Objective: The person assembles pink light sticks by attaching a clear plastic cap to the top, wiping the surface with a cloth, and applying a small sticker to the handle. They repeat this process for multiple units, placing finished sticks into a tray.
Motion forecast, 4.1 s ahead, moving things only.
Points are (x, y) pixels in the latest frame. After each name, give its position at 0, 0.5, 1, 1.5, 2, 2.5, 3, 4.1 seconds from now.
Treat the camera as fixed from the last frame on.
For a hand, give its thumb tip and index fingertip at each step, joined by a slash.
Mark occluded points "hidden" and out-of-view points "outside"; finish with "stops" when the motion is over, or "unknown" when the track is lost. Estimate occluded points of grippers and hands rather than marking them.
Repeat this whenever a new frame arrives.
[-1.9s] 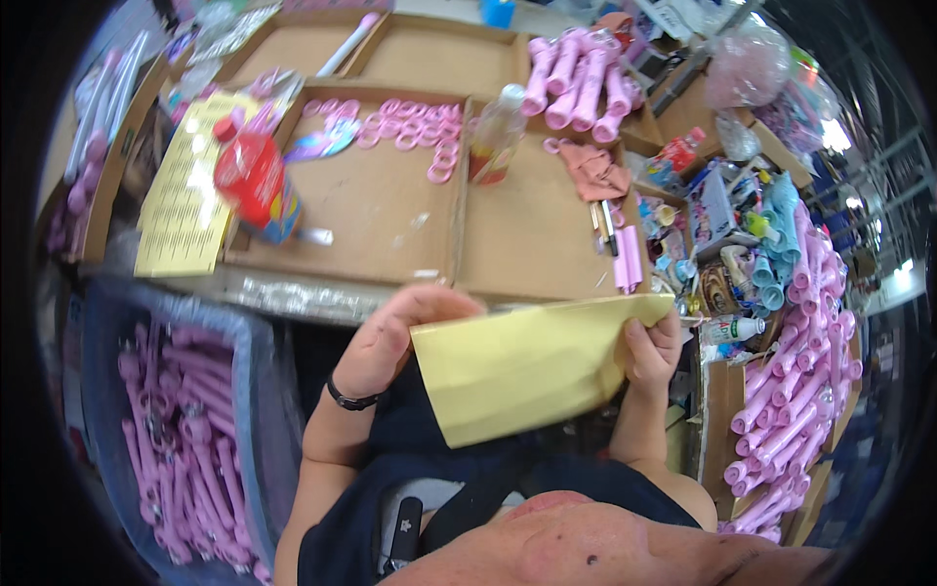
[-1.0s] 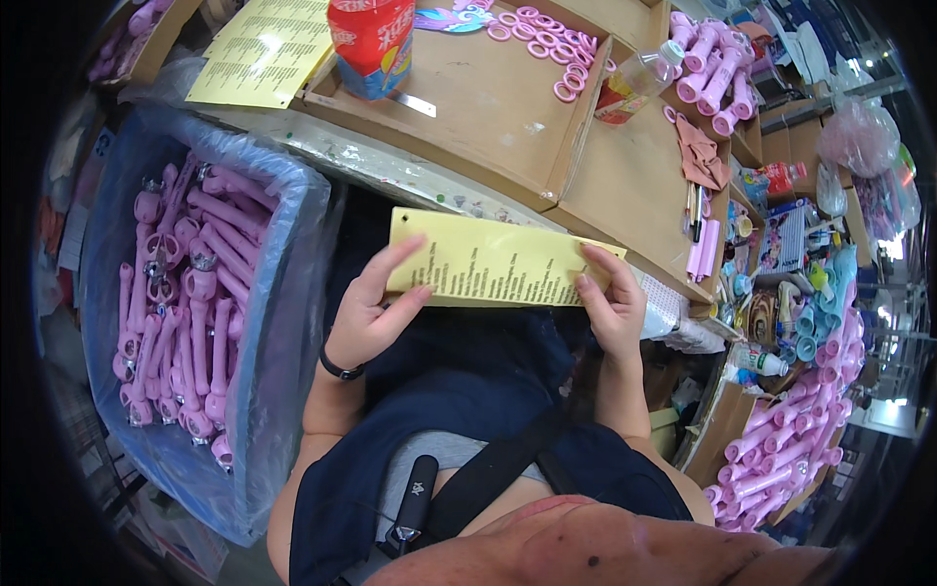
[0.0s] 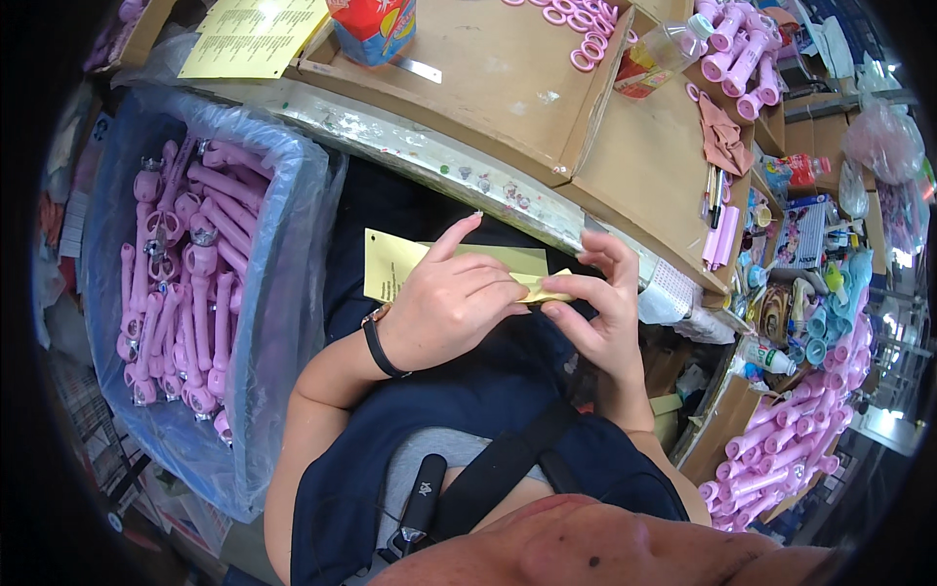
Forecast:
yellow folded sticker sheet: (476, 268) (484, 296) (462, 302) (486, 292) (467, 288) (468, 302) (416, 249) (671, 134)
clear bottle with amber liquid and white cap: (660, 57) (660, 57) (660, 57) (660, 57) (660, 57) (660, 57) (660, 57) (739, 203)
left hand: (517, 312)/(519, 290) (455, 323)/(446, 307) (410, 331)/(419, 286) (461, 335)/(456, 284) (435, 337)/(407, 322) (413, 335)/(399, 335) (372, 340)/(383, 319) (615, 134)/(611, 114)
right hand: (548, 296)/(557, 272) (555, 308)/(561, 300) (582, 305)/(587, 300) (565, 314)/(574, 304) (554, 317)/(559, 308) (539, 331)/(540, 322) (515, 305)/(506, 278) (738, 207)/(763, 189)

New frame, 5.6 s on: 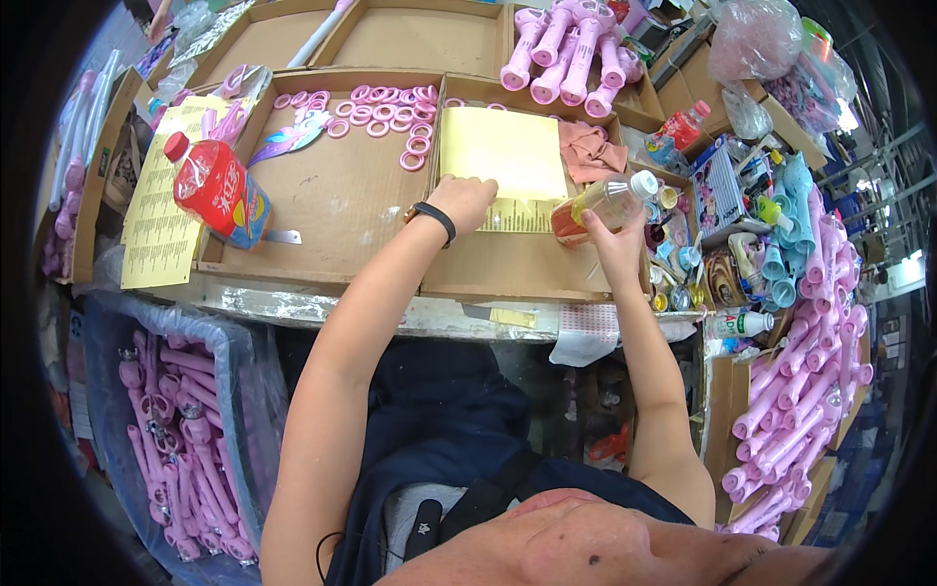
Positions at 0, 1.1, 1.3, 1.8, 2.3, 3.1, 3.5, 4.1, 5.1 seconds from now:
black and silver marker pen: hidden hidden hidden hidden hidden (537, 131) (470, 164) stops
salmon-colored cloth: (590, 152) (590, 152) (590, 152) (590, 152) (590, 152) (574, 150) (617, 93) (398, 119) (321, 356)
left hand: (486, 202)/(483, 203) (532, 205)/(528, 187) (517, 210)/(516, 188) (483, 228)/(497, 205) (495, 237)/(502, 209) (499, 237)/(504, 211) (503, 235)/(507, 206) (355, 239)/(314, 196) (242, 364)/(257, 357)
right hand: (585, 213)/(620, 187) (570, 214)/(613, 186) (586, 229)/(606, 185) (600, 215)/(604, 209) (584, 191)/(576, 179) (566, 134)/(572, 110) (657, 66)/(652, 65) (372, 34)/(370, 40) (344, 272)/(343, 256)

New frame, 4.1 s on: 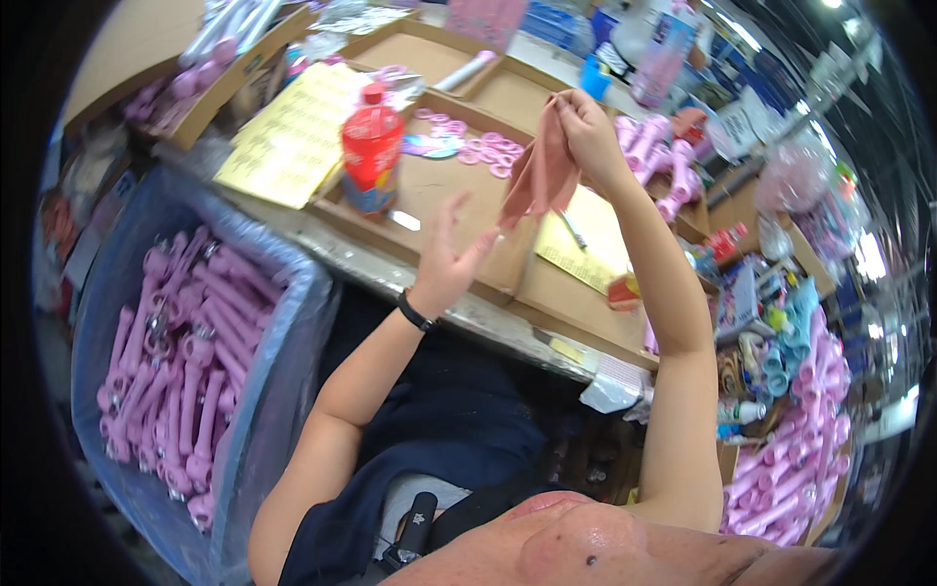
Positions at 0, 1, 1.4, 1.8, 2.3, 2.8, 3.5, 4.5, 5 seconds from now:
salmon-colored cloth: (542, 168) (401, 322) (386, 344) (372, 353) (278, 342) (322, 332) (370, 322) (150, 474) (155, 471)
bottle with red and blue label: (372, 149) (372, 149) (372, 149) (372, 149) (372, 150) (378, 190) (384, 182) (428, 151) (428, 151)
left hand: (492, 237)/(469, 193) (352, 289)/(367, 290) (340, 314)/(346, 320) (414, 338)/(424, 313) (379, 357)/(382, 337) (348, 277)/(342, 251) (359, 276)/(369, 253) (125, 459)/(127, 425) (143, 463)/(143, 455)
right hand: (555, 103)/(546, 105) (462, 261)/(458, 251) (443, 307)/(429, 300) (411, 290)/(406, 297) (356, 156)/(404, 109) (404, 201)/(359, 203) (397, 205)/(358, 207) (252, 278)/(237, 273) (222, 381)/(209, 373)

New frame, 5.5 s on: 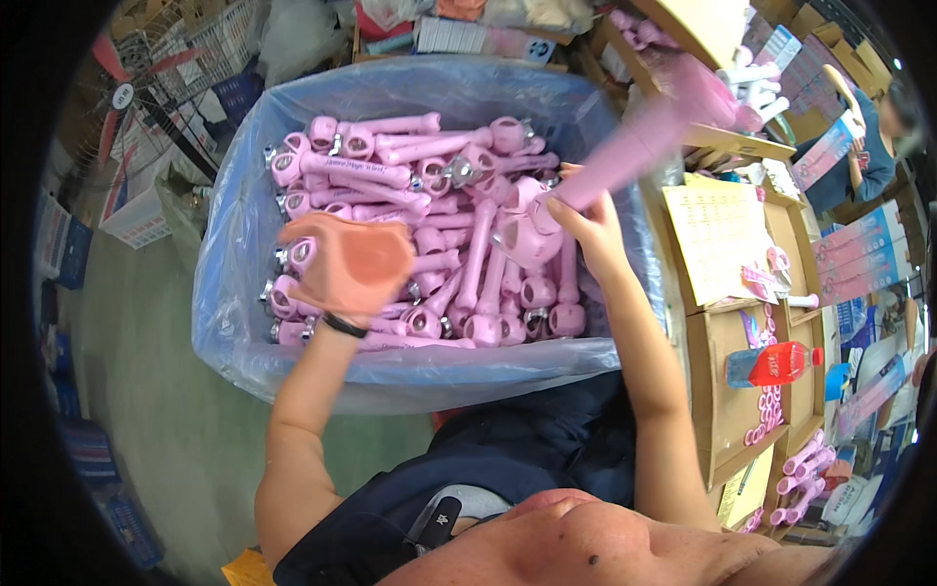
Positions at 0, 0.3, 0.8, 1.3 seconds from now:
salmon-colored cloth: (351, 264) (570, 324) (615, 400) (608, 379)
pink light stick: (608, 168) (584, 355) (616, 362) (604, 378)
left hand: (345, 215)/(359, 225) (563, 278)/(592, 282) (649, 406)/(654, 391) (641, 385)/(643, 361)
right hand: (549, 220)/(561, 185) (586, 378)/(596, 345) (587, 456)/(601, 434) (567, 482)/(578, 466)

